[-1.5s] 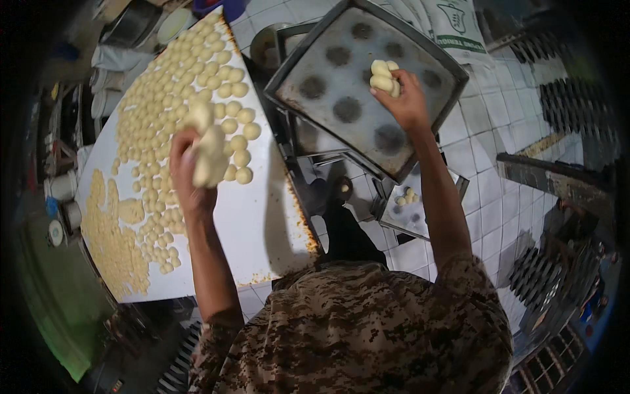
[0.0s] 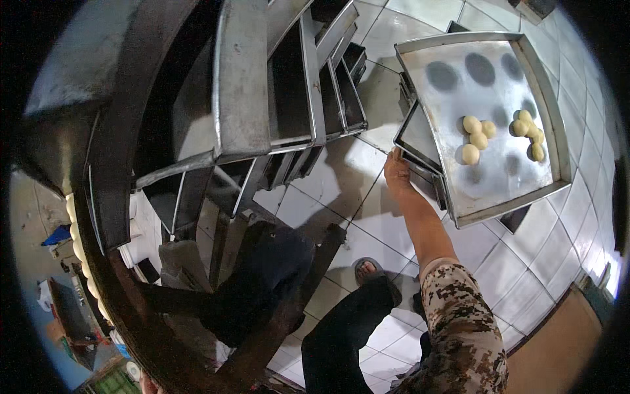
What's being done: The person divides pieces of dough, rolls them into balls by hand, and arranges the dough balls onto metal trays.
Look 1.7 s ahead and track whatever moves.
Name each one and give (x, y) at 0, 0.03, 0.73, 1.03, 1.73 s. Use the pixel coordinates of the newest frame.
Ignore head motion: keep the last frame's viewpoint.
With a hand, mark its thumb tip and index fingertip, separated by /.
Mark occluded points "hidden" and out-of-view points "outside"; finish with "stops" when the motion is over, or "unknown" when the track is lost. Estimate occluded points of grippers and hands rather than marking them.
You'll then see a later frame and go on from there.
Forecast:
dark metal tray with round stains: (114, 48) (114, 48) (114, 48) (116, 65) (562, 89)
single dough ball: hidden hidden (163, 51) (163, 71) (163, 71)
left hand: outside/(169, 372) outside/(170, 371) (91, 271)/(103, 237) (140, 140)/(145, 148) (502, 256)/(439, 219)
right hand: (371, 175)/(375, 163) (373, 174)/(375, 163) (106, 49)/(137, 23) (134, 7)/outside (579, 225)/(571, 217)

